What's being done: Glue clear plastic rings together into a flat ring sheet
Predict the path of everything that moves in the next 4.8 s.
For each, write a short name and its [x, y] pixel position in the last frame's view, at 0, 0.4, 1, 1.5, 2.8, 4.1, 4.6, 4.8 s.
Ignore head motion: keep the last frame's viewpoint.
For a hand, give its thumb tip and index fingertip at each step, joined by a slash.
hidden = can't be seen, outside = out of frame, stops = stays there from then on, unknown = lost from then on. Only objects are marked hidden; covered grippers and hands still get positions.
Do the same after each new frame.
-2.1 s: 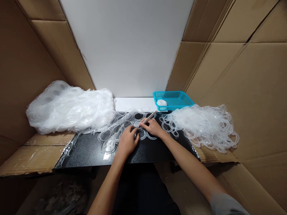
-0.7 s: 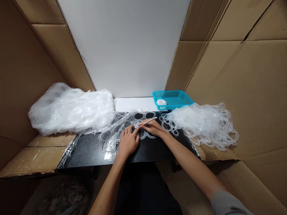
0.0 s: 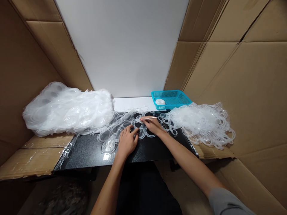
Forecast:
slim white pen-like tool: [149, 118] [155, 115] [146, 118] [146, 120] [150, 127] [149, 128] [155, 117] [159, 114]
left hand: [137, 134]/[140, 130] [137, 134]/[139, 129] [134, 131]/[132, 123] [135, 135]/[137, 136] [139, 141]/[143, 141] [138, 144]/[143, 136] [139, 144]/[144, 139] [141, 146]/[146, 143]
right hand: [140, 120]/[138, 121] [149, 111]/[146, 112] [138, 127]/[138, 128] [137, 131]/[138, 131] [140, 135]/[138, 137] [138, 132]/[136, 134] [149, 115]/[145, 116] [153, 112]/[150, 113]

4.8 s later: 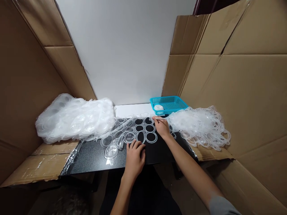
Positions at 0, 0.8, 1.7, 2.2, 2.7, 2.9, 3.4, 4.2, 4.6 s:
slim white pen-like tool: [158, 119] [140, 127] [140, 128] [140, 128] [140, 128] [140, 128] [140, 129] [146, 129] [144, 128]
left hand: [143, 150]/[147, 147] [134, 152]/[137, 146] [134, 152]/[138, 148] [134, 151]/[137, 148] [134, 151]/[137, 148] [134, 151]/[137, 148] [135, 152]/[138, 149] stops
right hand: [153, 118]/[150, 119] [132, 139]/[133, 140] [132, 140]/[134, 141] [133, 140]/[134, 141] [132, 140]/[134, 141] [133, 140]/[134, 141] [133, 141]/[134, 142] [134, 138]/[136, 137] [134, 140]/[136, 140]

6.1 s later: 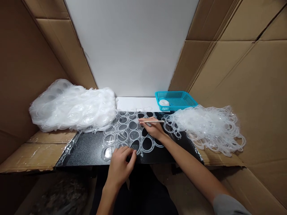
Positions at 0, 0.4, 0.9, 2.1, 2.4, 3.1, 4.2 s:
slim white pen-like tool: [152, 122] [143, 124] [142, 126] [144, 120] [144, 118] [146, 135] [140, 118]
left hand: [136, 150]/[135, 157] [136, 149]/[139, 145] [136, 150]/[139, 145] [138, 143]/[138, 137] [137, 144]/[138, 137] [137, 142]/[136, 135] [139, 139]/[134, 131]
right hand: [140, 122]/[137, 121] [134, 135]/[134, 136] [134, 135]/[133, 136] [135, 129]/[134, 131] [134, 129]/[134, 131] [136, 134]/[132, 135] [132, 120]/[130, 121]

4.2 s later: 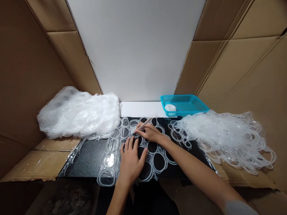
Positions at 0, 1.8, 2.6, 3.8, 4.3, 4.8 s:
slim white pen-like tool: [144, 124] hidden [142, 116] [127, 120] [136, 116] [132, 129]
left hand: [144, 147]/[139, 138] [140, 146]/[138, 139] [141, 141]/[138, 134] [145, 149]/[144, 138] [130, 145]/[131, 137] [131, 145]/[131, 137]

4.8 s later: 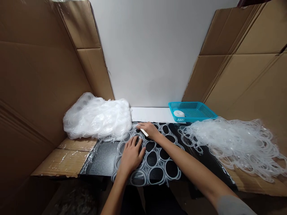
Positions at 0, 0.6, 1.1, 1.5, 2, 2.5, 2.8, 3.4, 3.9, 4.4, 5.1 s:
slim white pen-like tool: [144, 132] [150, 124] [150, 122] [150, 124] [148, 128] [158, 121] [159, 126] [148, 128] [147, 131] [147, 135] [142, 136]
clear plastic ring sheet: [148, 150] [149, 148] [150, 148] [150, 148] [150, 147] [150, 147] [150, 147] [151, 145] [151, 145] stops
left hand: [144, 147]/[143, 139] [142, 141]/[143, 135] [140, 143]/[141, 138] [140, 143]/[141, 138] [140, 143]/[141, 137] [139, 144]/[140, 138] [140, 141]/[140, 133] [139, 151]/[140, 145] [137, 151]/[141, 147] [139, 152]/[141, 147] [130, 147]/[132, 145]
right hand: [140, 129]/[135, 127] [142, 126]/[140, 124] [140, 131]/[140, 133] [140, 132]/[141, 134] [140, 134]/[138, 136] [152, 119]/[149, 118] [149, 126]/[146, 126] [139, 139]/[140, 140] [140, 141]/[138, 143] [142, 132]/[137, 131] [135, 150]/[135, 152]

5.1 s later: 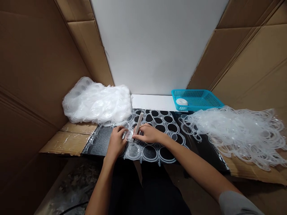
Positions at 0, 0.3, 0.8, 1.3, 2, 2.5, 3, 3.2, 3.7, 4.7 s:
slim white pen-like tool: [139, 123] [139, 125] [140, 124] [144, 128] [151, 108] [152, 110] [149, 113] [152, 114] [154, 114] [153, 122]
clear plastic ring sheet: [150, 132] [150, 133] [150, 134] [150, 133] [152, 128] [158, 123] stops
left hand: [127, 134]/[129, 132] [121, 129]/[122, 130] [124, 139]/[125, 145] [133, 144]/[129, 140] [134, 132]/[135, 126] [139, 128]/[140, 127] [139, 132]/[140, 124] [139, 132]/[141, 127] [140, 128]/[141, 125] [140, 131]/[143, 128]
right hand: [132, 136]/[132, 137] [133, 138]/[132, 139] [133, 138]/[133, 139] [136, 130]/[133, 130] [142, 115]/[142, 114] [144, 117]/[144, 117] [143, 124]/[142, 124] [144, 123]/[142, 124] [144, 123]/[144, 124] [144, 126]/[141, 127]

